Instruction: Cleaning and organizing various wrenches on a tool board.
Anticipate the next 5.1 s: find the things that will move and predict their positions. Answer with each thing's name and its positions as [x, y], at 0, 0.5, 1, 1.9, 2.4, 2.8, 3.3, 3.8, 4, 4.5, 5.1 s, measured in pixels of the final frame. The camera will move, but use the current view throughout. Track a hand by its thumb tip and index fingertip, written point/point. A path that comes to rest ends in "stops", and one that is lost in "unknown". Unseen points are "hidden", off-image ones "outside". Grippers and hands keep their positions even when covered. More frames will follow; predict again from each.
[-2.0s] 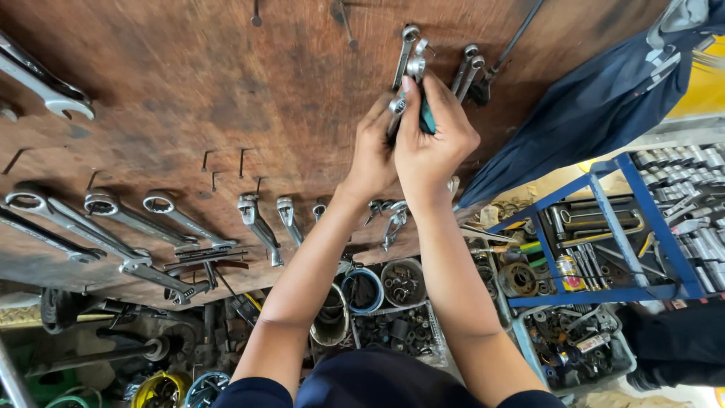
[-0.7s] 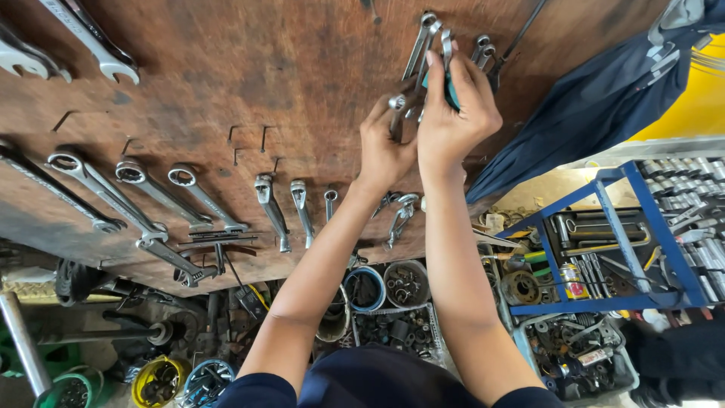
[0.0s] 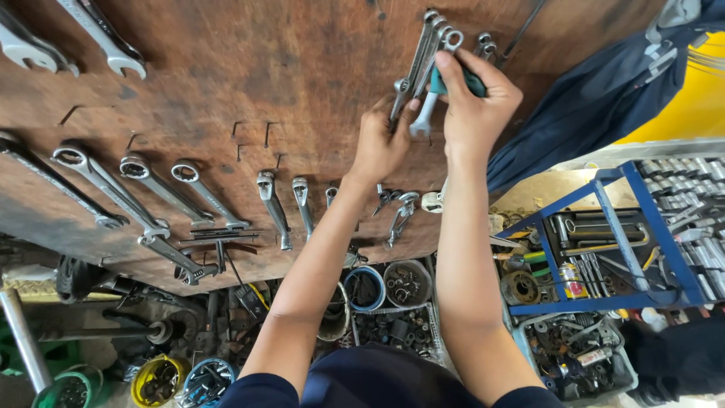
teal scouring pad: [455, 80] [441, 81] [404, 173] [295, 369] [269, 386] outside outside outside outside outside outside
silver combination wrench: [398, 104] [376, 134] [362, 176] [289, 377] [261, 389] outside outside [225, 404] outside outside outside
bunch of silver wrenches: [436, 84] [418, 77] [407, 81] hidden hidden hidden hidden hidden hidden hidden hidden
left hand: [415, 103]/[412, 112] [392, 128]/[390, 128] [378, 185]/[372, 209] [295, 407]/[311, 388] outside outside outside outside outside outside outside
right hand: [444, 54]/[451, 46] [432, 52]/[434, 47] [389, 149]/[397, 136] [293, 365]/[282, 349] [275, 377]/[270, 363] [240, 407]/[239, 387] outside outside outside outside outside

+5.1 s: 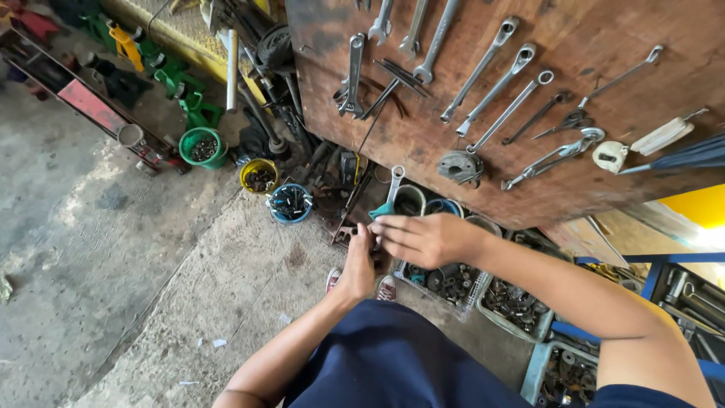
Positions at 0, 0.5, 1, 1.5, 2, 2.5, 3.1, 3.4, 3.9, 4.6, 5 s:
teal scouring pad: [382, 211] [405, 169] [399, 194] [426, 229] [420, 182] [401, 239] [405, 209] [387, 210] [392, 202] [395, 160] [399, 182]
silver combination wrench: [391, 199] [396, 218] [398, 214] [394, 239] [383, 196] [375, 211] [380, 195] [390, 201] [393, 211] [390, 210] [388, 200]
left hand: [358, 225]/[381, 246] [370, 230]/[397, 250] [385, 230]/[382, 246] [388, 244]/[374, 241] [366, 205]/[360, 190] [370, 216]/[364, 186] [374, 178]/[386, 176] [384, 187]/[396, 192] [394, 230]/[395, 181] [392, 223]/[403, 189] [374, 218]/[386, 200]
right hand: [388, 225]/[387, 224] [416, 190]/[404, 185] [426, 186]/[417, 171] [429, 245]/[409, 231] [433, 185]/[425, 172] [407, 239]/[401, 223] [417, 230]/[407, 218] [412, 233]/[389, 222] [406, 220]/[393, 210] [407, 181]/[399, 167] [412, 187]/[405, 172]

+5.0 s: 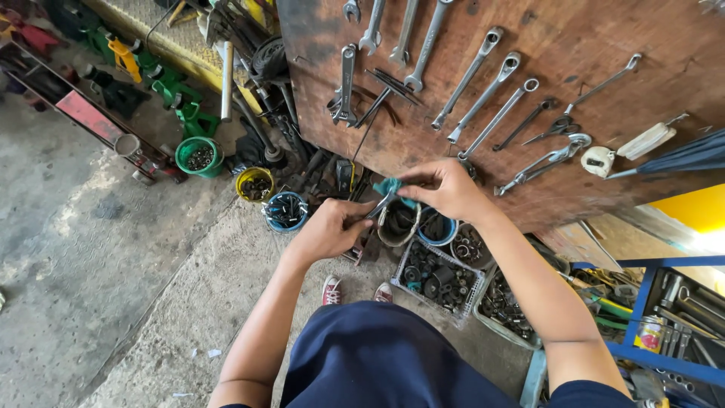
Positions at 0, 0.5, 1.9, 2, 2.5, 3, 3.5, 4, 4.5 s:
teal scouring pad: [391, 188] [402, 183] [568, 218] [597, 213] outside outside outside outside outside
silver combination wrench: [381, 206] [384, 193] [664, 115] [697, 110] outside outside outside outside outside
left hand: [368, 224]/[379, 206] [380, 201]/[390, 188] [652, 147]/[655, 141] [683, 141]/[686, 131] outside outside outside outside outside
right hand: [404, 192]/[397, 178] [412, 192]/[405, 180] [569, 219]/[559, 212] [598, 215]/[588, 209] outside outside outside outside outside

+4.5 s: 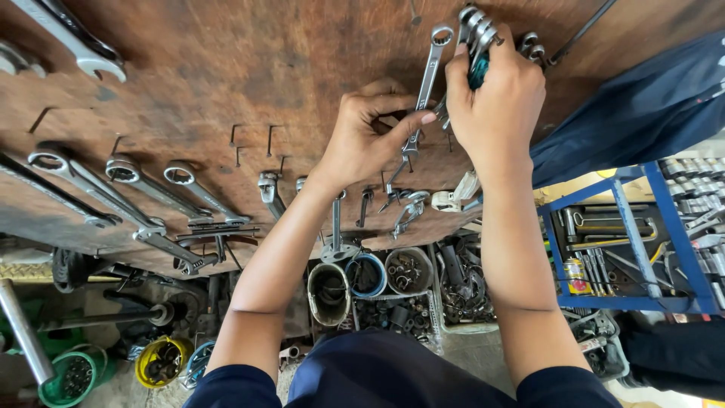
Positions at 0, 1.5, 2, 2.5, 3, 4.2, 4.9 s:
silver combination wrench: [426, 88] [428, 98] [431, 86] [464, 93] [476, 82] [474, 73] [482, 83]
small silver combination wrench: hidden hidden [448, 54] [448, 54] [448, 54] [461, 51] [419, 81]
bunch of silver wrenches: [471, 48] [467, 66] [476, 84] [498, 126] [507, 110] [517, 113] [518, 115]
left hand: [428, 119]/[427, 106] [429, 120]/[431, 108] [433, 108]/[434, 96] [449, 123]/[447, 112] [457, 105]/[455, 88] [471, 91]/[472, 80] [462, 101]/[460, 102]
right hand: [466, 51]/[476, 38] [466, 45]/[467, 58] [472, 56]/[482, 82] [499, 100]/[497, 120] [516, 88]/[500, 98] [528, 91]/[507, 108] [533, 96]/[512, 110]

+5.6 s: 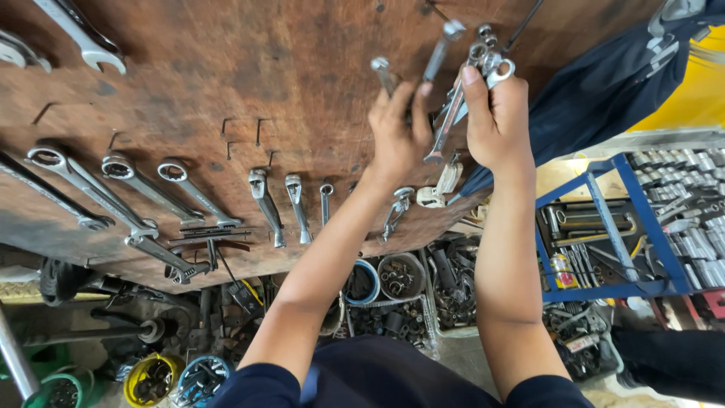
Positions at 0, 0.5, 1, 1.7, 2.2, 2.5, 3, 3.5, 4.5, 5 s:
teal scouring pad: hidden hidden hidden hidden hidden hidden [431, 64] [418, 173] [370, 320] outside
silver combination wrench: [435, 63] [427, 62] [417, 56] [424, 58] hidden hidden hidden hidden hidden hidden
small silver combination wrench: [387, 82] [385, 75] [360, 80] [367, 96] [387, 84] [388, 85] [381, 93] [367, 190] [363, 386] outside
bunch of silver wrenches: [467, 100] [461, 90] [449, 65] [455, 48] [446, 40] [436, 27] [423, 61] [423, 61] hidden hidden
left hand: [423, 86]/[422, 83] [421, 83]/[420, 79] [400, 84]/[393, 100] [405, 100]/[397, 109] [418, 108]/[408, 86] [411, 112]/[410, 103] [407, 108]/[411, 115] [387, 199]/[376, 182] [362, 383]/[367, 372] outside
right hand: [467, 70]/[460, 91] [454, 65]/[456, 82] [440, 42]/[442, 65] [445, 30]/[449, 48] [431, 20]/[441, 31] [415, 24]/[431, 36] [410, 50]/[441, 46] [428, 180]/[415, 166] [372, 334]/[372, 313] outside

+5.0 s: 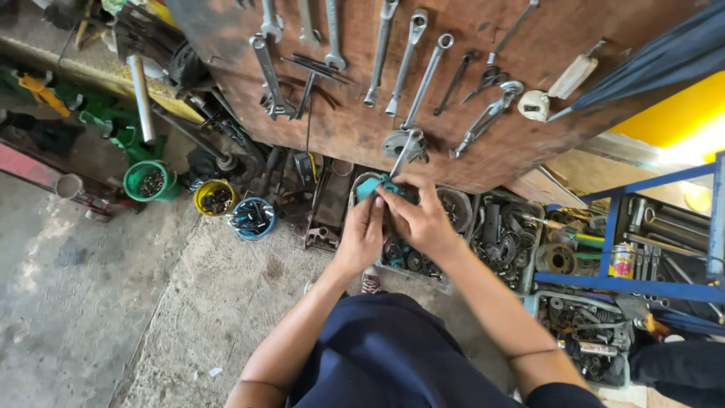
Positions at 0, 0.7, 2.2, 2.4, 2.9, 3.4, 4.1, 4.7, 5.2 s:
teal scouring pad: [374, 188] [302, 150] [274, 188] [261, 197] [255, 210] [216, 159] [248, 130] [261, 155] [322, 223]
small silver combination wrench: [399, 162] [310, 185] [286, 164] [276, 160] [247, 174] [243, 190] [252, 191] [266, 196] [289, 230]
left hand: [382, 199]/[392, 211] [305, 221]/[321, 227] [292, 217]/[311, 212] [285, 215]/[305, 212] [271, 227]/[292, 222] [263, 233]/[284, 224] [250, 234]/[267, 219] [256, 228]/[266, 229] [266, 244]/[273, 229]
right hand: [392, 199]/[383, 185] [327, 169]/[318, 162] [307, 183]/[285, 185] [302, 186]/[276, 190] [286, 189]/[267, 189] [252, 155]/[218, 144] [264, 125]/[253, 118] [273, 152]/[267, 142] [325, 215]/[320, 215]

